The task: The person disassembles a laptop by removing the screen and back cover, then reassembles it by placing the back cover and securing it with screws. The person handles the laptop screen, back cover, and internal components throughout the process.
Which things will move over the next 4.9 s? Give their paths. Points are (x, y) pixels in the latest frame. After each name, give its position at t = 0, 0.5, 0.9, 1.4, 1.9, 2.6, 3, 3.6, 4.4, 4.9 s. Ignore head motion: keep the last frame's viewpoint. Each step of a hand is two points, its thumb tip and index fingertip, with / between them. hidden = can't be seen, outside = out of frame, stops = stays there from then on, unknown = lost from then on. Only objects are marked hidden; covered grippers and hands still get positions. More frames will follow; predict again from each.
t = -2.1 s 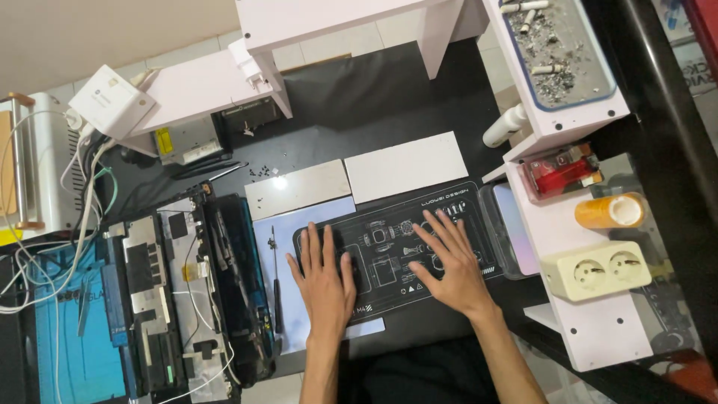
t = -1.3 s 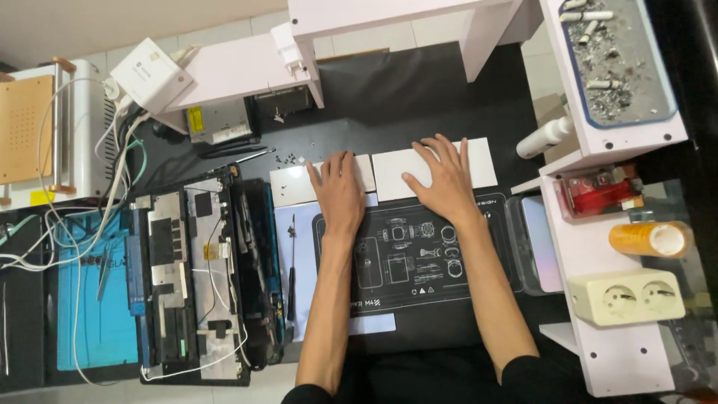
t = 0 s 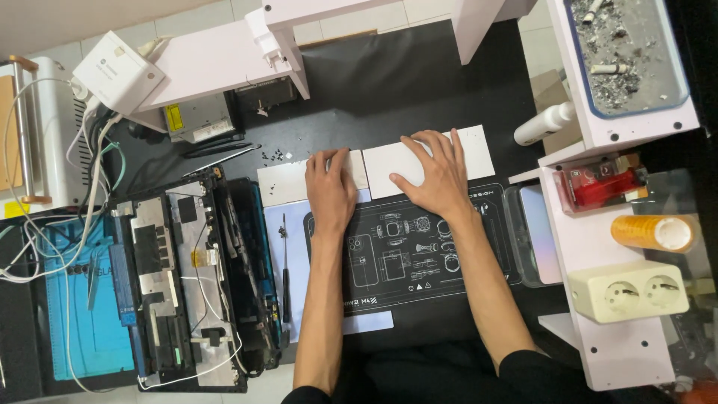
left hand: (342, 173)/(345, 151) (344, 173)/(346, 150) (345, 173)/(349, 151) (370, 227)/(361, 198) (357, 176)/(351, 149) (343, 188)/(353, 151) (264, 182)/(243, 162) (262, 177)/(253, 164) (382, 194)/(369, 165) (393, 200)/(382, 169)
right hand: (390, 178)/(404, 139) (389, 175)/(406, 139) (390, 176)/(407, 139) (427, 239)/(441, 194) (459, 182)/(498, 148) (452, 183)/(486, 156) (453, 183)/(489, 155) (453, 184)/(488, 157) (430, 211)/(454, 171) (430, 217)/(447, 179)

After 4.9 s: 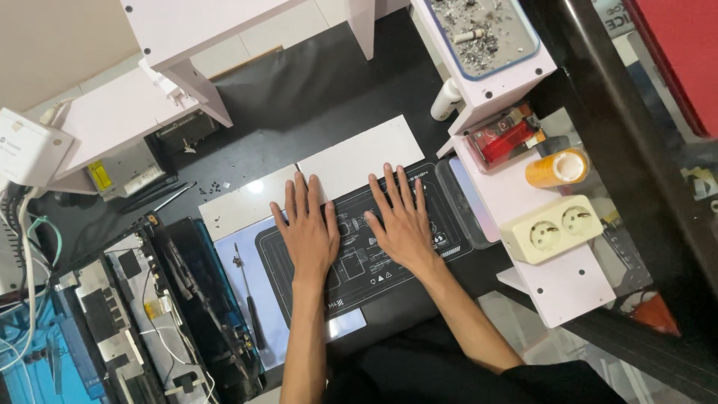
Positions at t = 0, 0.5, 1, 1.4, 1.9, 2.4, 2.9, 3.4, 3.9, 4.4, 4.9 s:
left hand: (329, 206)/(311, 179) (330, 207)/(314, 181) (342, 176)/(320, 147) (369, 190)/(338, 143) (279, 179)/(285, 162) (283, 176)/(288, 164) (282, 176)/(287, 164) (293, 185)/(286, 165) (286, 182)/(289, 157) (283, 179)/(293, 166) (392, 216)/(371, 175)
right hand: (367, 214)/(372, 175) (366, 214)/(374, 176) (370, 217)/(378, 182) (379, 212)/(382, 193) (375, 215)/(376, 190) (372, 215)/(368, 188) (371, 215)/(367, 189) (367, 314)/(351, 260) (381, 237)/(383, 206) (385, 175)/(410, 135) (362, 192)/(321, 177)

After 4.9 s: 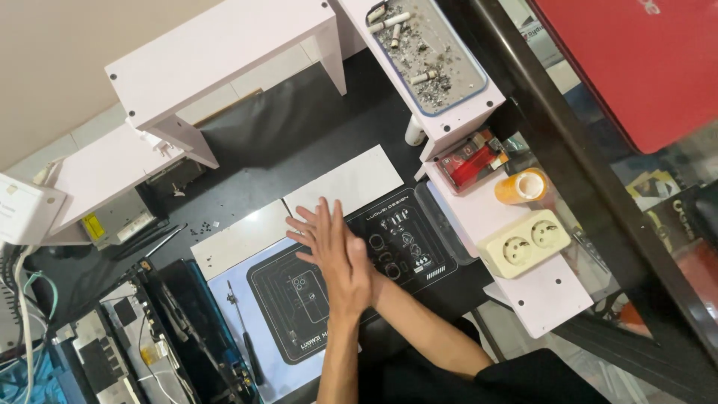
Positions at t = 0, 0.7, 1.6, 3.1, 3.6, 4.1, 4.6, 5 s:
red Acer laptop with black underside: (636, 58) (636, 58) (567, 55) (307, 278) (323, 305) (312, 277) (323, 277) (320, 277)
left hand: (367, 240)/(344, 203) (312, 153)/(304, 144) outside (260, 369)/(227, 359) (246, 365)/(212, 347) (215, 347)/(215, 320) (241, 328)/(233, 307) (242, 326)/(230, 306)
right hand: (337, 219)/(299, 208) (393, 211)/(380, 184) (630, 165)/(660, 135) (372, 226)/(364, 201) (425, 219)/(372, 201) (417, 259)/(384, 219) (393, 262)/(387, 221) (389, 259)/(387, 218)

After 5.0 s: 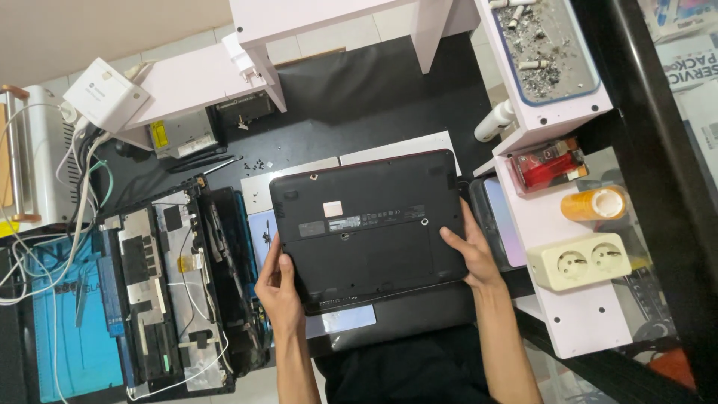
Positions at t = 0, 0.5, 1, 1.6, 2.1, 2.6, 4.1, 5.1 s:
red Acer laptop with black underside: (368, 231) (366, 231) (368, 221) (380, 217) (379, 231) (363, 233) (371, 177) (425, 145)
left hand: (288, 254)/(278, 235) (290, 254)/(280, 236) (288, 230)/(281, 212) (293, 292)/(308, 266) (322, 256)/(328, 248) (290, 279)/(305, 250) (308, 203)/(293, 195) outside
right hand: (442, 231)/(446, 194) (441, 228)/(446, 191) (434, 211)/(441, 179) (439, 203)/(426, 191) (453, 215)/(423, 210) (458, 222)/(437, 213) (430, 170)/(444, 141) (112, 209)/(117, 177)

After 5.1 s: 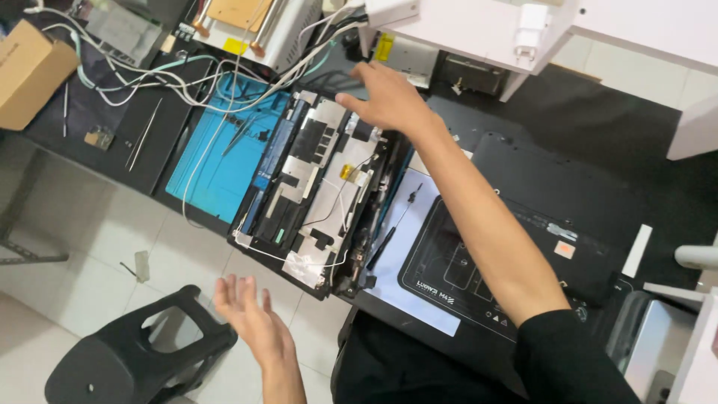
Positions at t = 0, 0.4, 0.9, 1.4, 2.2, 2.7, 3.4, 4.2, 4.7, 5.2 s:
disassembled laptop chassis stack with blue battery: (320, 191) (316, 190) (314, 192) (318, 196) (319, 204) (331, 215) (495, 257) outside outside outside
left hand: (248, 282)/(221, 279) (284, 271)/(283, 260) (290, 275)/(277, 263) (284, 270)/(282, 265) (278, 275)/(268, 275) (260, 272)/(247, 260) (374, 223)/(370, 185) outside outside outside
right hand: (342, 99)/(357, 75) (341, 123)/(366, 113) (334, 118)/(363, 123) (338, 122)/(367, 125) (351, 135)/(376, 143) (414, 154)/(421, 162) (663, 348)/(627, 313) outside outside outside

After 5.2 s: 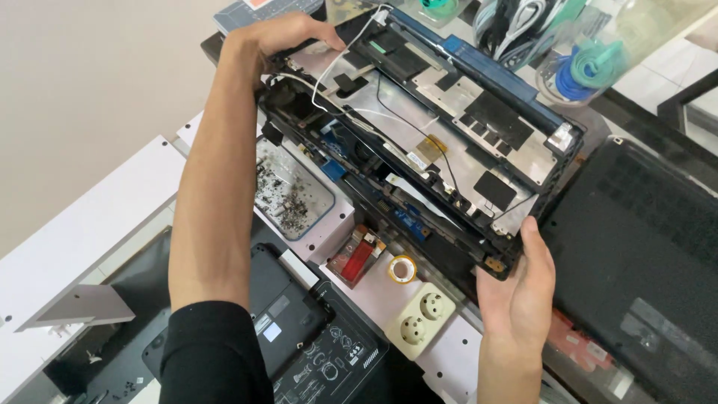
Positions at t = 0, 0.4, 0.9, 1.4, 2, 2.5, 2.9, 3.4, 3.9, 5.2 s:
red Acer laptop with black underside: (267, 314) (267, 314) (267, 314) (267, 314) (267, 314) (267, 314) (267, 314) (267, 314) (267, 314) (246, 340)
disassembled laptop chassis stack with blue battery: (417, 140) (418, 142) (407, 142) (413, 132) (394, 127) (395, 119) (404, 126) (401, 126) (387, 112) (387, 112)
left hand: (337, 49)/(339, 47) (345, 38)/(324, 48) (334, 6)/(333, 46) (251, 107)/(261, 94) (288, 136)/(265, 113) (296, 131)/(276, 110) (298, 133)/(278, 116) (291, 133)/(267, 120) (273, 135)/(257, 110) outside
right hand: (533, 223)/(508, 203) (528, 219)/(510, 202) (522, 218)/(506, 204) (519, 208)/(506, 202) (508, 210)/(499, 188) (516, 208)/(507, 185) (510, 212)/(501, 189) (512, 217)/(497, 180) (498, 217)/(513, 183) (306, 323)/(305, 291)

